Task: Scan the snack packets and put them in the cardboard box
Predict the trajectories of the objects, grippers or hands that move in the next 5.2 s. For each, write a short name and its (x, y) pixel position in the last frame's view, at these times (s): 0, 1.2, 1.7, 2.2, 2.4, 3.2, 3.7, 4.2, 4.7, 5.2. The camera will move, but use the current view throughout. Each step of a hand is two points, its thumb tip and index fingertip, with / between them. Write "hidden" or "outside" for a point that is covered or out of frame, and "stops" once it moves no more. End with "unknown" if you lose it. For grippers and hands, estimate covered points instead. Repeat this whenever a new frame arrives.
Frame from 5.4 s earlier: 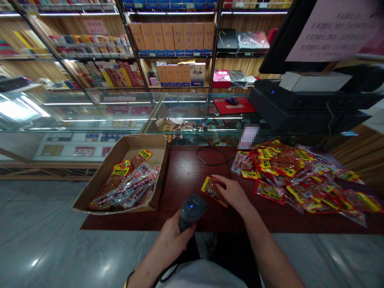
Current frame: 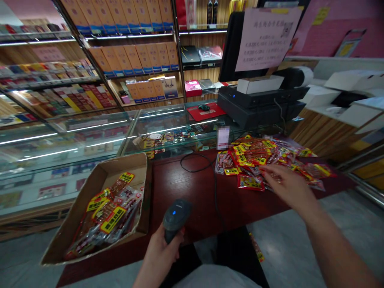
gray handheld barcode scanner: (176, 218) (176, 223) (172, 231) (162, 243) (166, 236) (176, 236) (169, 230) (180, 221) (175, 222) (174, 226)
small red snack packet: (251, 182) (216, 189) (194, 197) (196, 194) (194, 190) (194, 194) (69, 229) stops
clear snack packet with red print: (223, 162) (223, 162) (223, 162) (223, 162) (223, 162) (223, 162) (223, 162) (221, 163) (210, 190) (197, 194)
left hand: (184, 230)/(180, 235) (182, 236)/(180, 236) (179, 247)/(178, 240) (164, 269)/(165, 266) (167, 256)/(169, 250) (179, 256)/(181, 252) (176, 244)/(173, 246) (184, 236)/(182, 235) (178, 237)/(178, 233) (177, 242)/(178, 237)
right hand: (262, 175)/(260, 169) (218, 191)/(216, 185) (202, 188)/(200, 181) (203, 193)/(203, 179) (202, 188)/(203, 179) (204, 185)/(202, 177) (142, 177)/(140, 167) (229, 168)/(224, 162) (203, 202)/(199, 196) (201, 193)/(198, 191)

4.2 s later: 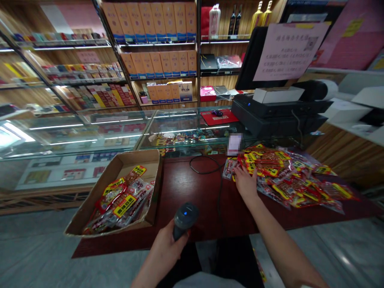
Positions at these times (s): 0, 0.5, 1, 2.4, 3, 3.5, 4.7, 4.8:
gray handheld barcode scanner: (185, 218) (181, 218) (179, 222) (174, 228) (182, 224) (179, 224) (172, 218) (172, 218)
clear snack packet with red print: (230, 169) (217, 193) (204, 195) (169, 182) (144, 191) stops
clear snack packet with red print: hidden (228, 169) (228, 169) (228, 169) (229, 169) (220, 174) (203, 188) (203, 188)
left hand: (188, 232)/(186, 232) (182, 232)/(182, 229) (181, 237)/(182, 232) (175, 245)/(177, 240) (182, 239)/(184, 235) (180, 239)/(181, 235) (178, 232)/(176, 239) (178, 232)/(175, 239)
right hand: (238, 175)/(233, 168) (209, 204)/(205, 197) (208, 195)/(204, 193) (169, 177)/(167, 176) (225, 170)/(232, 162) (223, 175)/(224, 175) (208, 189)/(209, 187) (208, 190)/(209, 188)

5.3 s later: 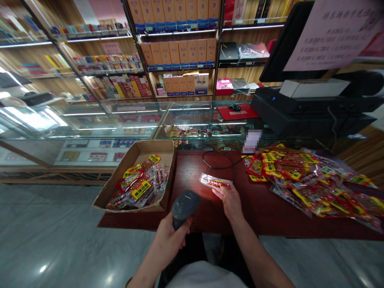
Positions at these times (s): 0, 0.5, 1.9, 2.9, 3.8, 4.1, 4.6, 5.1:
gray handheld barcode scanner: (185, 206) (191, 200) (196, 207) (192, 208) (183, 207) (182, 208) (184, 209) (185, 208)
clear snack packet with red print: (215, 182) (215, 183) (139, 188) stops
yellow-edged snack packet: hidden hidden hidden (245, 193) (209, 198) (210, 199) (214, 187) (213, 188)
left hand: (190, 222)/(188, 226) (197, 211)/(193, 214) (201, 220)/(196, 223) (197, 221)/(193, 223) (188, 219)/(184, 221) stops
right hand: (221, 184)/(221, 182) (220, 185)/(221, 183) (289, 167)/(283, 155) (245, 200)/(245, 183) (205, 205)/(203, 193) (216, 204)/(215, 192) (217, 188)/(214, 178) (220, 187)/(214, 184)

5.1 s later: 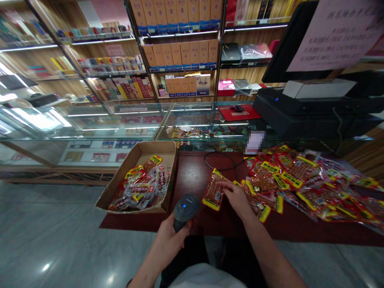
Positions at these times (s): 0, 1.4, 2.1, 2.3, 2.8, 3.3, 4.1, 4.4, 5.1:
gray handheld barcode scanner: (187, 210) (190, 209) (190, 210) (187, 210) (188, 210) (194, 209) (191, 210) (193, 210) (196, 214)
yellow-edged snack packet: (215, 190) (218, 186) (218, 185) (200, 166) (142, 180) stops
yellow-edged snack packet: (254, 204) (254, 204) (254, 204) (254, 204) (244, 195) (243, 195) (228, 179) (233, 190) (227, 198)
left hand: (190, 224)/(188, 224) (195, 224)/(192, 225) (195, 225)/(192, 227) (193, 225)/(189, 227) (193, 222)/(189, 224) (199, 222)/(194, 225) (197, 223)/(192, 225) (197, 224)/(194, 225) (196, 230)/(199, 227)
right hand: (222, 189)/(216, 185) (222, 187)/(223, 184) (222, 186)/(224, 183) (204, 167)/(206, 164) (240, 188)/(238, 179) (248, 202)/(246, 189) (230, 185)/(229, 178) (233, 187)/(232, 187) (226, 195)/(223, 183)

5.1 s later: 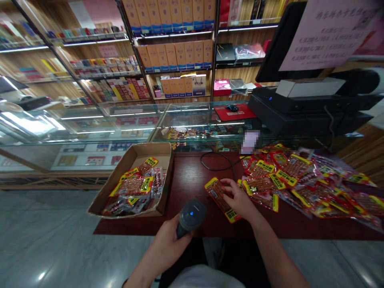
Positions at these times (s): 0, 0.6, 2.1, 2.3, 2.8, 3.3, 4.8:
yellow-edged snack packet: (223, 199) (220, 193) (144, 192) stops
yellow-edged snack packet: (259, 182) (259, 182) (223, 185) (217, 190) (218, 188) (209, 194) (158, 175)
right hand: (222, 196)/(219, 183) (217, 188)/(215, 177) (226, 180)/(222, 176) (218, 191)/(212, 179) (223, 190)/(216, 179) (214, 196)/(212, 190) (176, 179)/(178, 160)

